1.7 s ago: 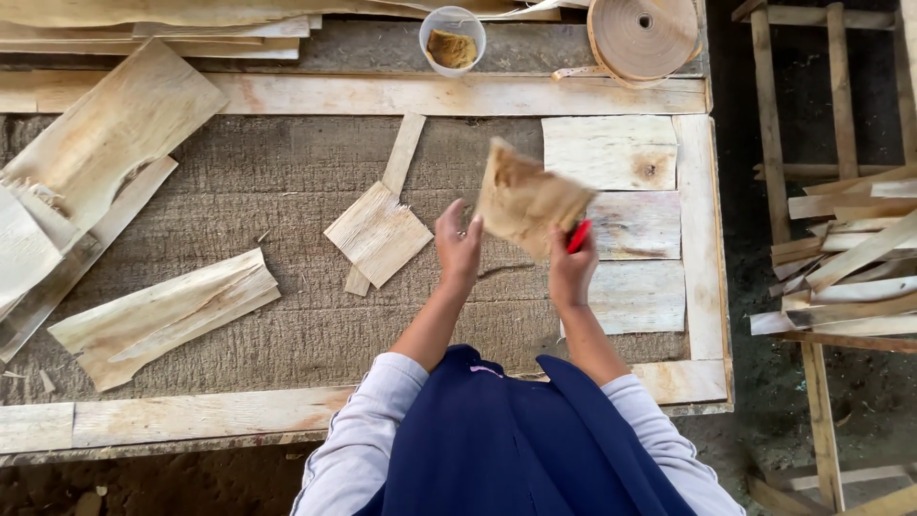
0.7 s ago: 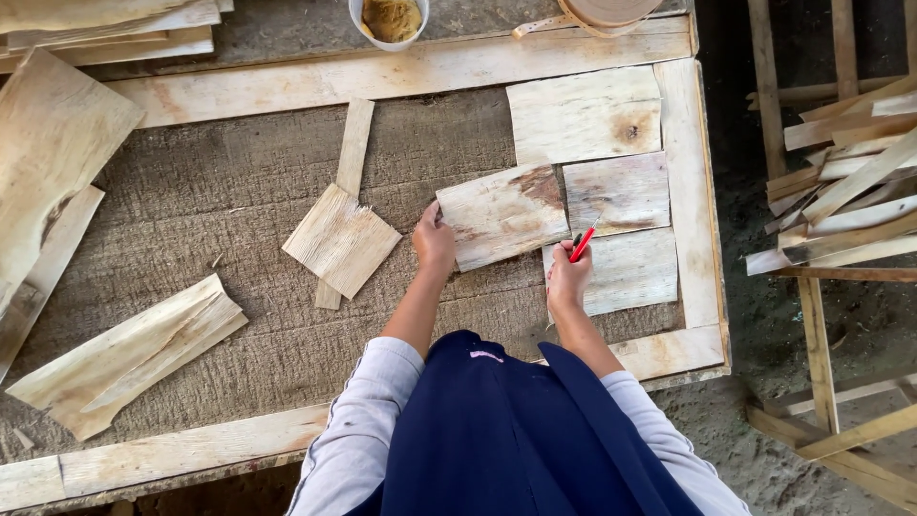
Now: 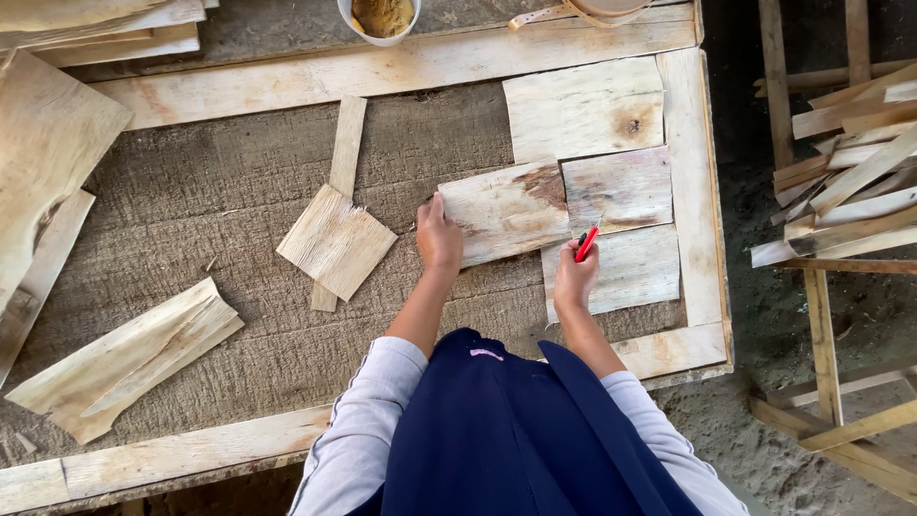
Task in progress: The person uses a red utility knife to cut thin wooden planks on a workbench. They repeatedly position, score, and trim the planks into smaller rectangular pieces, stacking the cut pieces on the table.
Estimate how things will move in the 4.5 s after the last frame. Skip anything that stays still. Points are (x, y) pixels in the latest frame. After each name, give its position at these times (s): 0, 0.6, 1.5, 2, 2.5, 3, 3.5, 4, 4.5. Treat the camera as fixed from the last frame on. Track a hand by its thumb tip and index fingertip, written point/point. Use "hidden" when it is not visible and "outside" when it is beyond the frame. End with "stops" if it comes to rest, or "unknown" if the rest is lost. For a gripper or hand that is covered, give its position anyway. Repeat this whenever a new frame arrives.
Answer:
red utility knife: (585, 247) (586, 246) (580, 241) (567, 256) (570, 251) (578, 234) (578, 235) (581, 238) (578, 245)
brown-stained rectangular veneer piece: (504, 212) (507, 209) (492, 212) (476, 248) (484, 224) (500, 208) stops
left hand: (451, 224)/(443, 197) (453, 220)/(442, 190) (432, 223)/(420, 198) (416, 242)/(414, 244) (434, 245)/(425, 225) (453, 234)/(443, 219) (465, 241)/(452, 220) (464, 246)/(449, 221) (467, 250)/(448, 223)
right hand: (565, 248)/(569, 247) (569, 251)/(571, 247) (561, 237)/(568, 239) (543, 244)/(555, 243) (552, 248)/(560, 252) (554, 245)/(567, 243) (560, 244)/(567, 241) (566, 245)/(571, 244) (562, 255)/(568, 251)

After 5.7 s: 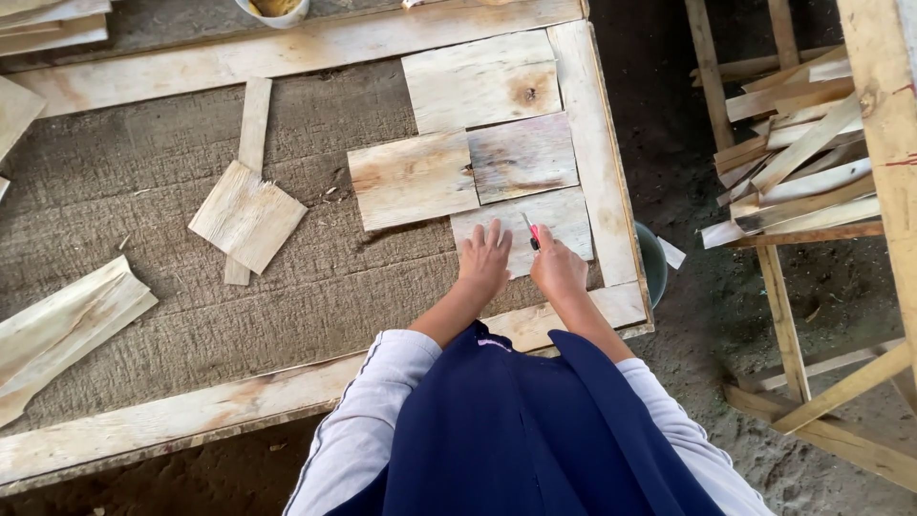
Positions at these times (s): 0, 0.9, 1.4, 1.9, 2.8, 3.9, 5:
red utility knife: (534, 235) (532, 238) (534, 237) (541, 200) (483, 167) (496, 171) (537, 121)
left hand: (508, 274)/(508, 233) (504, 265)/(506, 217) (504, 268)/(506, 221) (502, 243)/(508, 215) (474, 183)/(461, 157) (481, 188)/(464, 156) (439, 142)/(410, 123)
right hand: (538, 257)/(542, 230) (538, 257)/(541, 233) (540, 259)/(542, 234) (543, 220)/(543, 198) (478, 180)/(491, 165) (491, 189)/(505, 180) (532, 138)/(542, 131)

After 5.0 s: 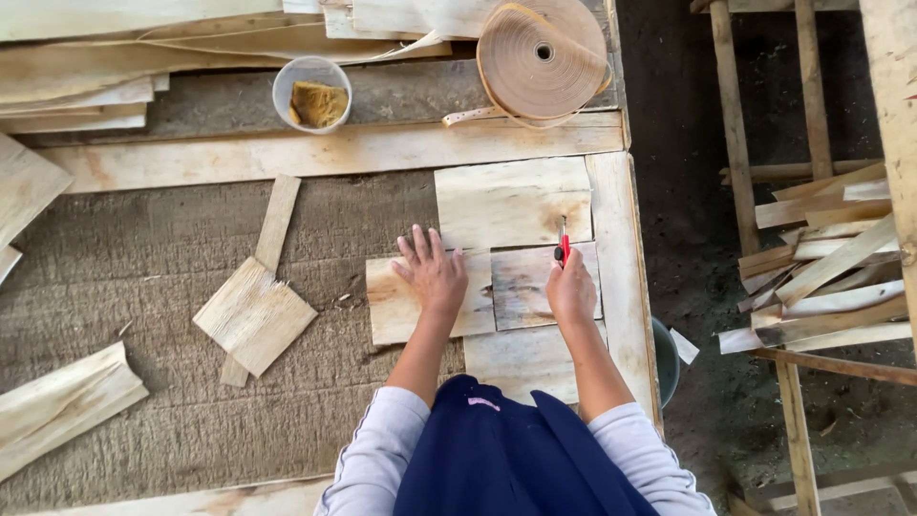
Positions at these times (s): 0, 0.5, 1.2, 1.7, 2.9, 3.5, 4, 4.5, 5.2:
red utility knife: (563, 248) (571, 246) (542, 264) (505, 304) (501, 333) (496, 303) (495, 305) (503, 363) (458, 383)
left hand: (459, 255)/(432, 233) (461, 252)/(439, 230) (446, 270)/(430, 246) (460, 285)/(442, 255) (401, 331)/(368, 313) (391, 320)/(376, 302) (388, 326)/(375, 306) (453, 377)/(457, 371) (401, 402)/(402, 386)
right hand: (556, 266)/(566, 257) (564, 264)/(576, 253) (537, 282)/(548, 260) (504, 324)/(510, 301) (500, 355)/(506, 320) (495, 324)/(503, 290) (494, 325)/(502, 291) (505, 379)/(507, 366) (452, 384)/(464, 385)

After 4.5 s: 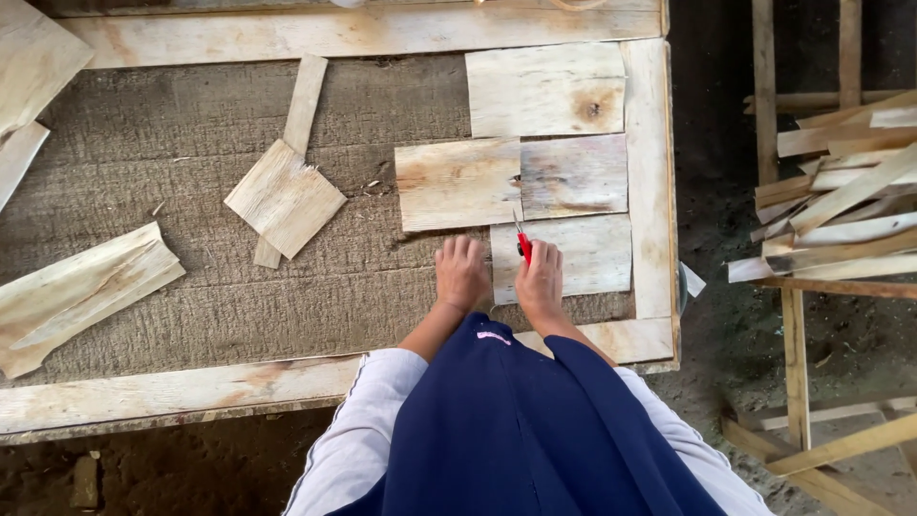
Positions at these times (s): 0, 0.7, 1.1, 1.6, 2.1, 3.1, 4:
red utility knife: (524, 245) (482, 259) (326, 233) (318, 226) (265, 242) (129, 318) (332, 318)
small square veneer piece: (285, 199) (285, 199) (274, 202) (273, 222) (216, 247) (118, 243) (314, 245)
long cracked veneer piece: (77, 295) (77, 295) (77, 295) (77, 295) (77, 295) (99, 295) (323, 312)
left hand: (475, 261)/(480, 253) (426, 279)/(428, 261) (273, 263)/(242, 240) (264, 243)/(242, 232) (164, 271)/(159, 259) (67, 269)/(64, 244) (287, 268)/(276, 241)
right hand: (526, 261)/(529, 247) (477, 259)/(489, 261) (321, 240)/(320, 216) (295, 234)/(310, 221) (238, 243)/(249, 229) (93, 294)/(122, 299) (277, 319)/(306, 301)

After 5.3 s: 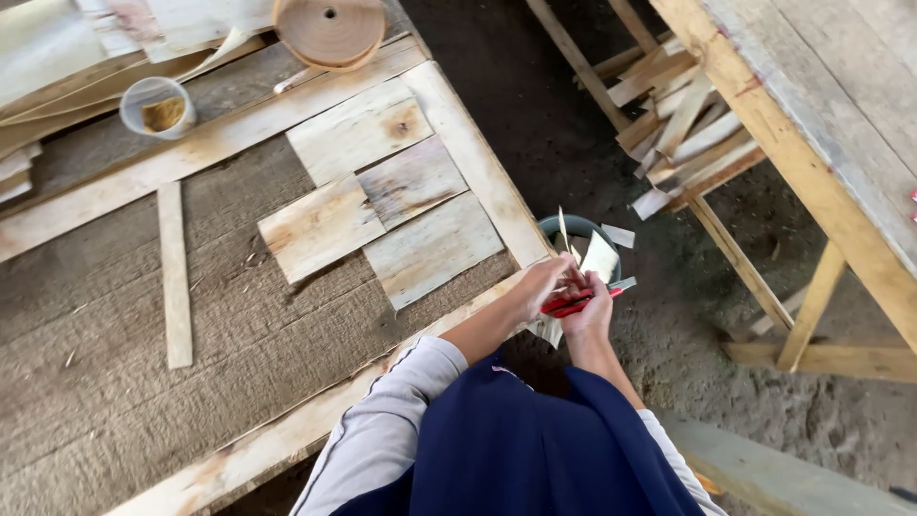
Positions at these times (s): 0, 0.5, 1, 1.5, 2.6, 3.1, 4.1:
red utility knife: (580, 300) (412, 295) (231, 383) (179, 390) outside outside (80, 425)
pale speckled veneer sheet: outside outside outside outside outside outside (57, 391)
left hand: (574, 258)/(579, 271) (393, 277)/(399, 272) (223, 353)/(231, 347) (154, 378)/(162, 367) outside outside (64, 434)/(67, 405)
right hand: (598, 274)/(582, 279) (400, 279)/(405, 286) (199, 386)/(206, 374) (149, 399)/(158, 385) outside outside (97, 427)/(67, 404)

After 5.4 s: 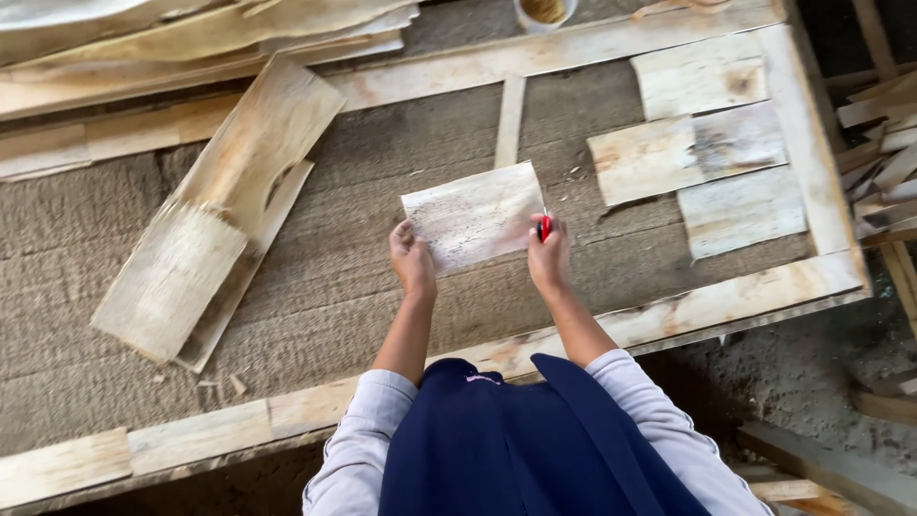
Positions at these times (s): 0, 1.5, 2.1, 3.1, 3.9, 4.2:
red utility knife: (543, 228) (619, 157) (632, 119) (611, 123) (619, 118) (619, 116)
narrow wooden strip: (507, 151) (457, 208) (453, 223) stops
pale speckled veneer sheet: (476, 216) (549, 129) (563, 85) (578, 79) (586, 78) (587, 77)
left hand: (423, 242)/(408, 223) (474, 197)/(439, 199) (511, 134)/(499, 129) (538, 117)/(519, 104) (543, 122)/(526, 110) (544, 123)/(526, 109)
right hand: (533, 230)/(535, 220) (607, 146)/(616, 136) (613, 106)/(633, 103) (598, 126)/(611, 121) (605, 125)/(619, 119) (606, 123)/(620, 117)

